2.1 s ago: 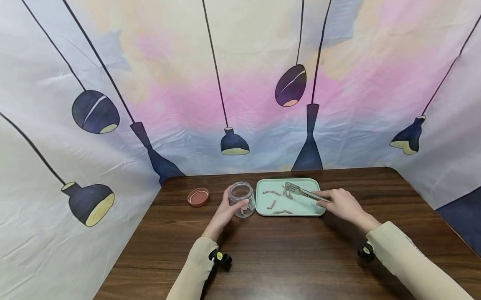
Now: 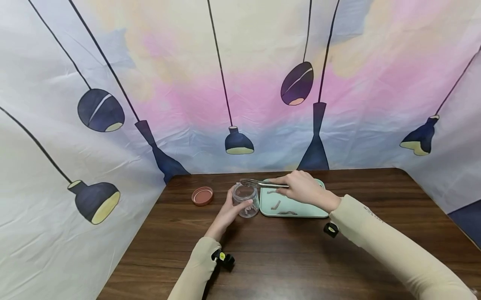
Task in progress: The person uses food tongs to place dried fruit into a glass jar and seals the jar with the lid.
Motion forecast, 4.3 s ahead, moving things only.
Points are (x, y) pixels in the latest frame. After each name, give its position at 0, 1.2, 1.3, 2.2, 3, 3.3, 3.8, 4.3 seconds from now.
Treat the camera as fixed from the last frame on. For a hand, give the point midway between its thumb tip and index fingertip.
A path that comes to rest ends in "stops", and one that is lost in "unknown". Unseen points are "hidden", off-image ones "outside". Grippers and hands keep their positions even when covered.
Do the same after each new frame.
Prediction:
metal food tongs: (269, 184) (263, 181) (263, 181) (258, 182) (262, 174) (268, 173) (288, 175) (298, 178)
right hand: (266, 187) (258, 183) (256, 181) (251, 182) (259, 175) (264, 171) (278, 166) (289, 174)

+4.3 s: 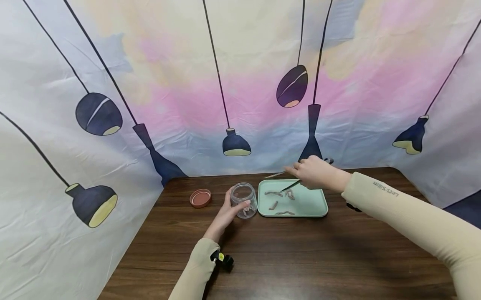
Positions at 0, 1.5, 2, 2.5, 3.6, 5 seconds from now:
metal food tongs: (295, 178) (313, 194) (315, 195) (307, 178) (288, 159) (263, 183)
curled dried fruit strip: (289, 195) (289, 195) (291, 193) (283, 172) (261, 154) (237, 188)
right hand: (286, 174) (314, 197) (316, 198) (307, 182) (287, 162) (259, 186)

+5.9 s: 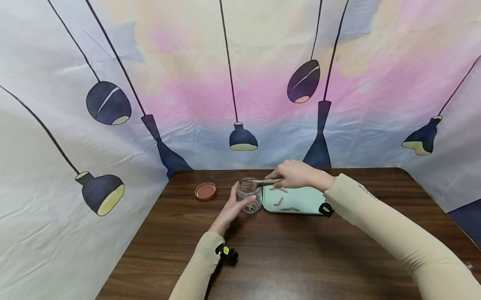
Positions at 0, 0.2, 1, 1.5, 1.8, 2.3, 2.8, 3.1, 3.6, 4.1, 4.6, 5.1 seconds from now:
metal food tongs: (268, 182) (269, 181) (271, 178) (280, 174) (292, 170) (295, 174) (294, 182) (294, 185) (298, 191) (299, 191) (301, 192) (302, 194)
right hand: (263, 184) (263, 184) (264, 179) (275, 175) (286, 171) (289, 175) (292, 183) (293, 187) (294, 193) (296, 195) (300, 196) (300, 198)

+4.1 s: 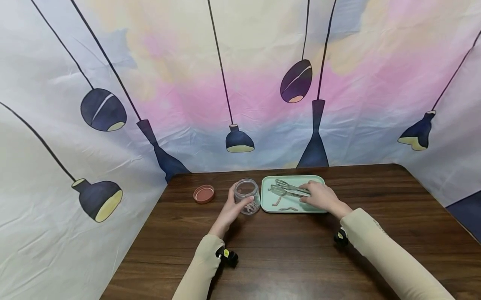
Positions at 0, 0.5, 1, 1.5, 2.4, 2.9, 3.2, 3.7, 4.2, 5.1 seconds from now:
metal food tongs: (296, 191) (298, 191) (299, 193) (300, 194) (302, 183) (292, 177) (286, 176) (275, 181) (270, 182) (267, 180)
arched dried fruit strip: (277, 188) (276, 188) (276, 188) (277, 188) (274, 172) (270, 168) (262, 169) (249, 180) (245, 185) hidden
right hand: (294, 194) (297, 195) (297, 198) (299, 199) (300, 187) (291, 181) (285, 179) (272, 184) (269, 183) (266, 183)

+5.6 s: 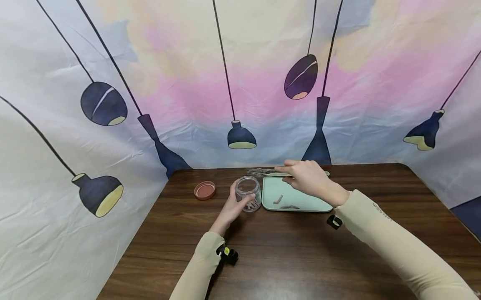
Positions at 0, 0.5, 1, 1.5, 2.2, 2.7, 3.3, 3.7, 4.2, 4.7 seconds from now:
metal food tongs: (277, 173) (288, 172) (296, 176) (302, 187) (306, 200) (306, 200) (308, 201) (312, 193) (314, 186) (313, 176)
wavy dried fruit strip: (289, 207) (289, 207) (289, 207) (289, 207) (289, 207) (289, 207) (292, 206) (294, 197) (296, 190) (293, 179)
right hand: (274, 176) (285, 175) (295, 180) (302, 190) (307, 200) (306, 203) (308, 202) (311, 195) (314, 188) (313, 179)

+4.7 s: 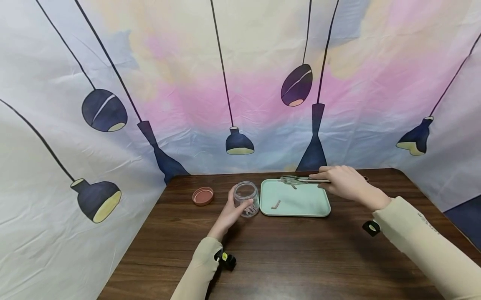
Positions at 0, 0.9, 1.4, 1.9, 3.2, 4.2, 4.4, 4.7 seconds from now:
metal food tongs: (310, 180) (291, 169) (277, 171) (268, 177) (268, 180) (287, 172) (290, 173) (292, 181)
wavy dried fruit strip: (290, 183) (269, 173) (256, 174) (246, 181) (247, 187) hidden hidden hidden
right hand: (310, 183) (288, 172) (275, 173) (266, 179) (266, 181) (283, 175) (286, 176) (290, 182)

